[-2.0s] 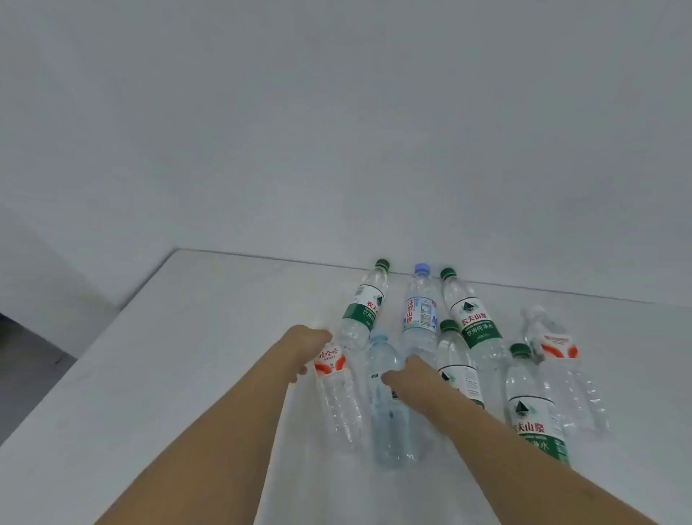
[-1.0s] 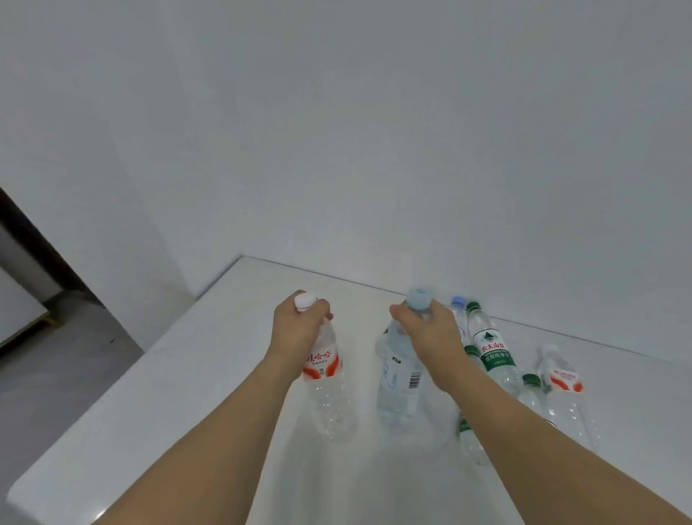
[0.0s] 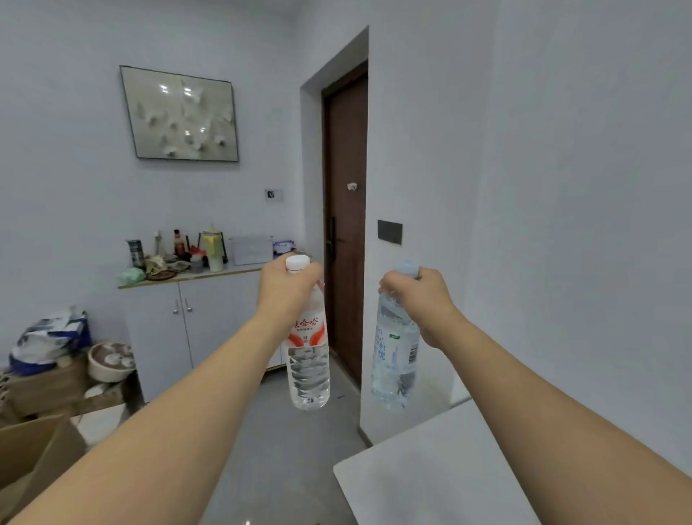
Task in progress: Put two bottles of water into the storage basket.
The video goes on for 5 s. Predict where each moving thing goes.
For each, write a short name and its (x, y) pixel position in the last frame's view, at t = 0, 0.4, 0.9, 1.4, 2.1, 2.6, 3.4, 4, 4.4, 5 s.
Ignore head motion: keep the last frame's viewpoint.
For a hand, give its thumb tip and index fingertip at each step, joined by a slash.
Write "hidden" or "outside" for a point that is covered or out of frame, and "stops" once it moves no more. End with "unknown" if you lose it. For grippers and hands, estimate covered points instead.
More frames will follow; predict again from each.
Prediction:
white-capped water bottle with red label: (307, 338) (288, 303) (292, 256) (234, 237) (241, 216) (239, 211) (238, 207) (239, 225) (238, 231) (237, 223)
pale blue water bottle: (397, 340) (357, 305) (336, 261) (269, 236) (264, 218) (256, 213) (250, 204) (247, 218) (245, 223) (243, 218)
left hand: (316, 271)/(318, 278) (301, 251)/(299, 257) (298, 224)/(295, 228) (244, 218)/(244, 222) (246, 204)/(246, 205) (245, 203)/(245, 203) (243, 204)/(242, 204) (239, 227)/(238, 227) (238, 235)/(237, 233) (240, 220)/(237, 219)
right hand: (384, 283)/(388, 287) (350, 263)/(352, 271) (332, 238)/(334, 244) (276, 225)/(277, 226) (270, 211)/(270, 214) (263, 210)/(264, 210) (255, 202)/(257, 203) (248, 222)/(251, 227) (242, 232)/(247, 234) (251, 226)/(254, 225)

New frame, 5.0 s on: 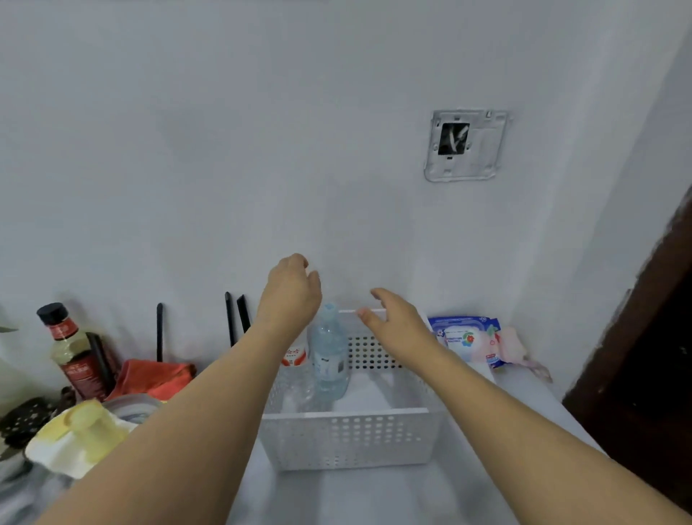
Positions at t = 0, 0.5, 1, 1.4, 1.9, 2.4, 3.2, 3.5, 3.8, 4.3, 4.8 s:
left hand: (310, 270)/(302, 261) (486, 281)/(483, 263) unknown
right hand: (360, 306)/(373, 287) (588, 329)/(622, 291) unknown

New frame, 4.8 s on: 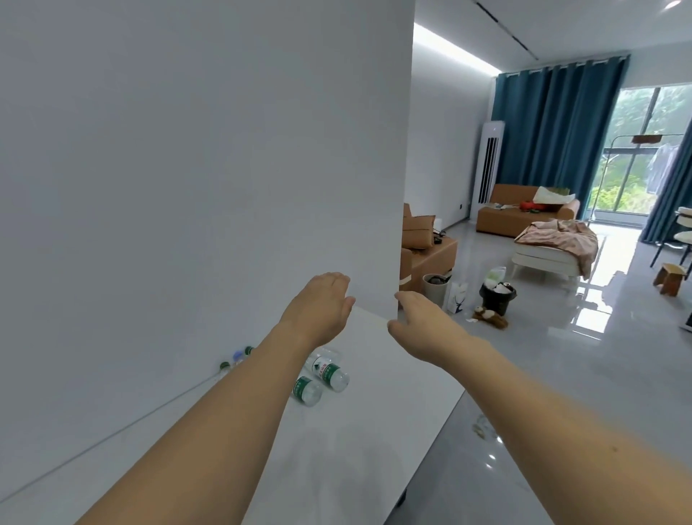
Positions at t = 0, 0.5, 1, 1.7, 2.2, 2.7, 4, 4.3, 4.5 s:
green-capped water bottle with green label: (234, 389) (234, 389) (234, 389) (234, 389) (215, 392) (207, 379) outside hidden hidden
blue-capped water bottle with mountain label: (257, 377) (257, 377) (257, 377) (257, 377) (248, 386) (248, 364) outside outside outside
left hand: (349, 295)/(345, 276) (297, 280)/(285, 271) (205, 334)/(203, 337) (245, 377)/(218, 383) (225, 391)/(207, 397) (221, 372)/(204, 373) outside unknown
right hand: (394, 319)/(398, 295) (338, 297)/(337, 279) (286, 319)/(284, 310) (247, 364)/(251, 364) (224, 371)/(240, 373) (228, 350)/(232, 347) outside unknown

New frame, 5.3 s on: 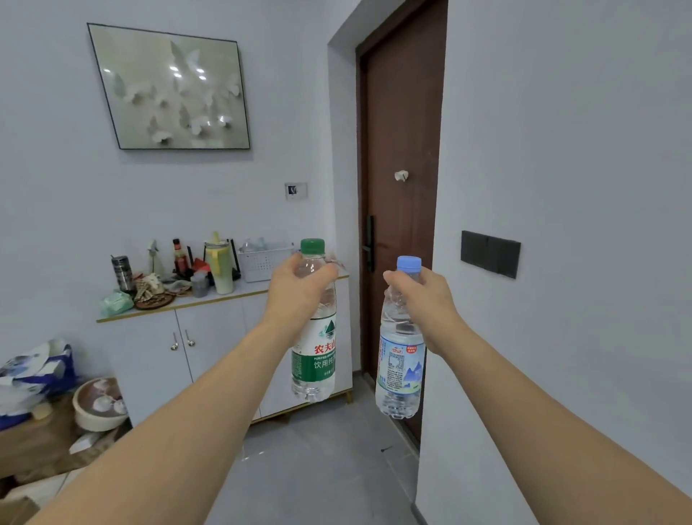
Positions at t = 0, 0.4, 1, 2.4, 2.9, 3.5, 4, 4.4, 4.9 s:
green-capped water bottle with green label: (315, 324) (258, 273) (264, 247) (264, 215) (269, 232) (273, 247) (273, 251) (273, 251) hidden
blue-capped water bottle with mountain label: (401, 342) (319, 289) (306, 250) (286, 215) (282, 233) (282, 242) stops
left hand: (336, 270)/(328, 262) (271, 224)/(270, 228) (273, 219)/(273, 224) (266, 197)/(263, 199) (273, 225)/(271, 223) (274, 242)/(273, 238) (277, 232)/(275, 230) (296, 214)/(296, 213) (338, 211)/(342, 209)
right hand: (387, 273)/(394, 286) (314, 243)/(319, 250) (304, 222)/(306, 226) (283, 198)/(285, 199) (278, 227)/(279, 225) (280, 240)/(279, 236) (284, 231)/(287, 226) (311, 219)/(319, 215) (348, 219)/(360, 213)

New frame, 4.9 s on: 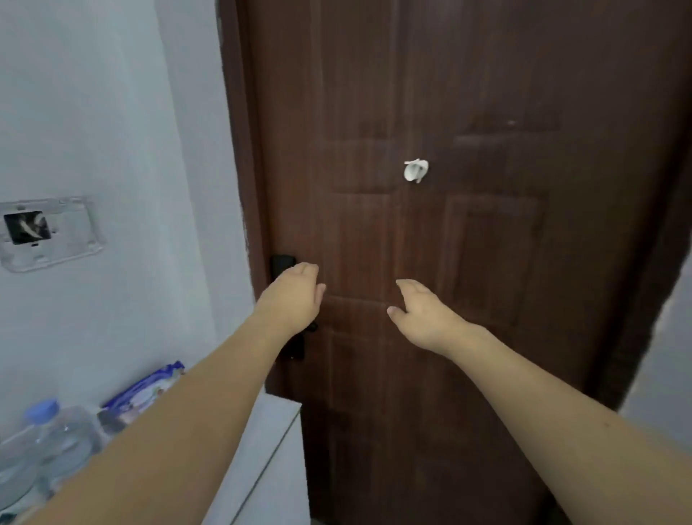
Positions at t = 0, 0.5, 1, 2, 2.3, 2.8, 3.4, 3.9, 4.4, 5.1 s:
left hand: (322, 281)/(314, 268) (691, 323)/(675, 302) outside outside unknown
right hand: (389, 303)/(401, 275) outside outside unknown

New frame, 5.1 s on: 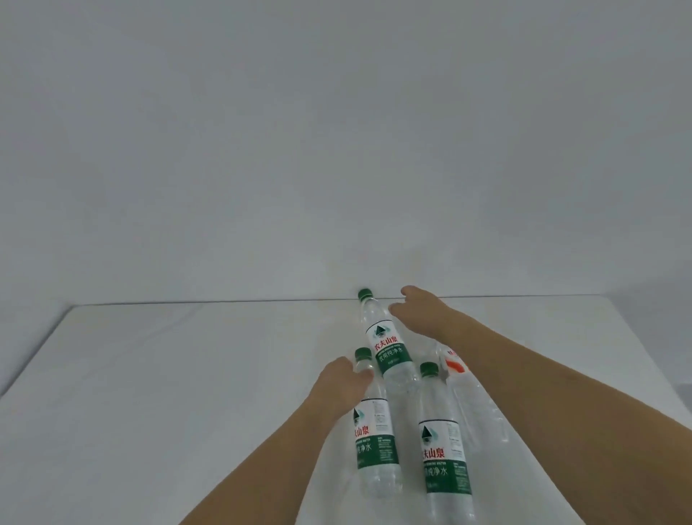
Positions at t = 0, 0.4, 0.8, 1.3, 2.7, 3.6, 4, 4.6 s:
green-capped water bottle with green label: (373, 424) (365, 423) (364, 421) (289, 473) hidden hidden hidden hidden
green-capped water bottle with green label: (386, 340) (385, 341) (389, 341) (373, 369) hidden hidden hidden hidden
left hand: (370, 368)/(356, 372) (374, 373)/(362, 378) (371, 364)/(364, 367) (286, 379)/(280, 384) unknown
right hand: (394, 307)/(403, 293) (355, 315)/(372, 321) (356, 314)/(371, 319) (349, 306)/(350, 308) unknown

